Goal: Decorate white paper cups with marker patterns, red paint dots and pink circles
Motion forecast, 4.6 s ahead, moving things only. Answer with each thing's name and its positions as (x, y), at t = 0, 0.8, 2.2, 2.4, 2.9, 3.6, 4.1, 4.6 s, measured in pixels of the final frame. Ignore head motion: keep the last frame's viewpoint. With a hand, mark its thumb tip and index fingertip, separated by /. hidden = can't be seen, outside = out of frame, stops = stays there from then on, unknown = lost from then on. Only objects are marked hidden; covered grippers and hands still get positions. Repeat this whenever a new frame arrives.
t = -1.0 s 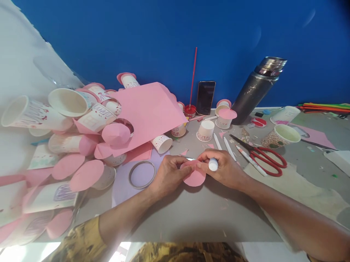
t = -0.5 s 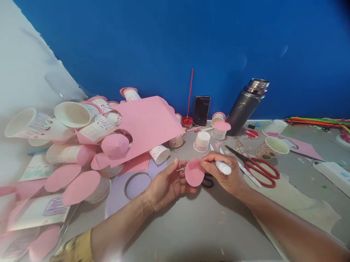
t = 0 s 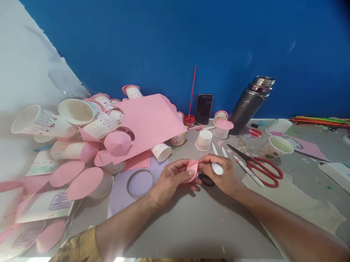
pink paper circle: (192, 170) (185, 165) (190, 170) (190, 171) (189, 176) (190, 178) (194, 178) (191, 171)
white glue stick: (217, 168) (200, 164) (201, 162) (201, 163) (199, 164) (199, 166) (202, 160) (211, 154)
left hand: (198, 170)/(199, 167) (192, 165)/(191, 162) (189, 168)/(192, 157) (190, 168)/(193, 158) (191, 168)/(193, 164) (192, 172)/(197, 169) (193, 173)/(197, 166) (190, 175)/(187, 157)
right hand: (198, 164)/(199, 168) (201, 168)/(201, 169) (201, 164)/(201, 168) (200, 165)/(202, 170) (199, 167)/(205, 176) (198, 168)/(203, 174) (200, 160)/(203, 169) (203, 158)/(205, 155)

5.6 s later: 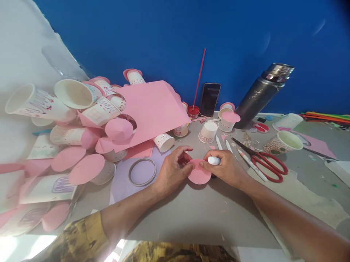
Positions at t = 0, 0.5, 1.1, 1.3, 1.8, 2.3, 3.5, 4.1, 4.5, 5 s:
pink paper circle: (199, 172) (199, 175) (195, 170) (195, 168) (197, 174) (194, 162) (198, 154) (197, 156) (202, 150) (200, 155)
white glue stick: (214, 161) (213, 162) (222, 153) (216, 159) (213, 163) (223, 151) (226, 141) (223, 148) (240, 132) (246, 120)
left hand: (191, 165)/(193, 151) (194, 166)/(195, 157) (195, 165)/(193, 156) (192, 163)/(193, 154) (196, 165)/(198, 172) (191, 157)/(183, 170) (200, 158)/(199, 158) (201, 161)/(202, 160) (208, 155)/(203, 161) (205, 159)/(197, 164)
right hand: (200, 163)/(208, 168) (201, 166)/(210, 171) (204, 155)/(207, 162) (202, 160)/(206, 166) (200, 165)/(204, 167) (204, 153)/(209, 160) (210, 146)/(215, 157) (201, 159)/(205, 164) (217, 144)/(214, 153) (234, 125)/(232, 132)

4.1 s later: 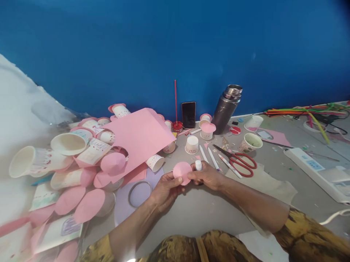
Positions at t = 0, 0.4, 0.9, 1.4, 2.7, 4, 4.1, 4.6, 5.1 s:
pink paper circle: (183, 173) (186, 169) (186, 171) (183, 170) (182, 167) (174, 158) (177, 158) (177, 168) (173, 178)
white glue stick: (199, 166) (208, 153) (215, 137) (225, 132) (224, 135) stops
small white patterned paper cup: (192, 145) (192, 145) (192, 145) (192, 145) (192, 145) (185, 155) stops
left hand: (185, 179)/(188, 176) (189, 173)/(188, 176) (189, 175)/(185, 179) (187, 173)/(185, 177) (183, 170)/(183, 173) (174, 164)/(171, 157) (177, 165)/(172, 157) (165, 158)/(177, 156) (164, 160)/(179, 163)
right hand: (186, 176)/(191, 177) (194, 162)/(197, 167) (209, 140)/(209, 145) (219, 133)/(219, 136) (221, 140)/(224, 140) (191, 155)/(190, 151) (192, 155)/(192, 159) (184, 175)/(185, 177) (221, 136)/(223, 134)

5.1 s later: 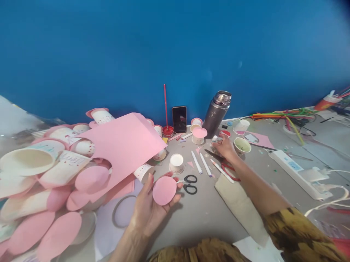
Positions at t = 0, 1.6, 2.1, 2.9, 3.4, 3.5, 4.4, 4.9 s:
pink paper circle: (165, 191) (157, 187) (158, 185) (162, 186) (164, 184) stops
white glue stick: (215, 140) (166, 180) (163, 182) (167, 183) (170, 181) stops
left hand: (154, 171)/(171, 173) (153, 190)/(159, 167) (137, 180)/(155, 165) (150, 180)/(158, 169) (156, 181)/(157, 186) (156, 180)/(156, 186) (157, 181)/(156, 171) (158, 184)/(158, 174)
right hand: (213, 141)/(214, 138) (165, 182)/(167, 184) (165, 186)/(163, 180) (166, 185)/(160, 178) (168, 183)/(162, 177) (168, 184)/(162, 176) (168, 183)/(170, 184) (168, 181)/(170, 182)

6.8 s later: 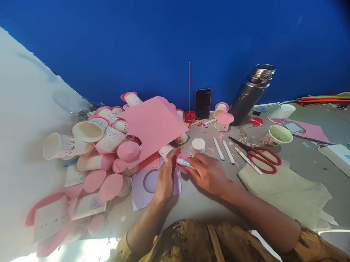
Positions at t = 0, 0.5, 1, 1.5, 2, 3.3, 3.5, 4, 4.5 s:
pink paper circle: (182, 165) (184, 168) (184, 167) (184, 166) (182, 167) (194, 170) stops
white glue stick: (185, 163) (189, 162) (186, 165) (191, 161) (194, 155) (214, 137) (216, 136) (216, 137) (209, 146)
left hand: (166, 158)/(179, 150) (179, 174)/(183, 153) unknown
right hand: (186, 167)/(187, 164) (187, 165)/(189, 165) (185, 169)/(186, 165) (188, 164)/(190, 165) (194, 156)/(199, 166) (210, 138)/(211, 135) (212, 136)/(214, 135) (212, 139)/(212, 139) (205, 149)/(204, 147)

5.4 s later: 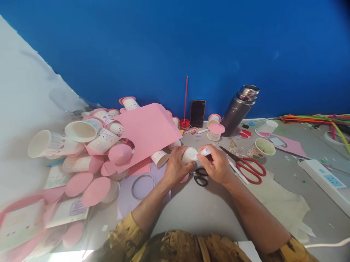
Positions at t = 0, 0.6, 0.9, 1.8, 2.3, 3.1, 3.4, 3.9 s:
pink paper circle: (185, 178) (185, 178) (185, 178) (186, 173) (183, 163) (200, 150) stops
white glue stick: (204, 152) (205, 150) (205, 154) (214, 143) stops
small white patterned paper cup: (190, 156) (196, 162) (192, 160) (194, 156) stops
left hand: (191, 163)/(192, 150) (196, 169)/(200, 156) (195, 167)/(195, 154) (181, 182)/(186, 161) (180, 164)/(177, 152) (196, 156)/(194, 139) (195, 158)/(194, 142) (195, 156)/(196, 143)
right hand: (198, 154)/(200, 155) (202, 151)/(202, 150) (201, 158)/(201, 158) (209, 144)/(211, 144) stops

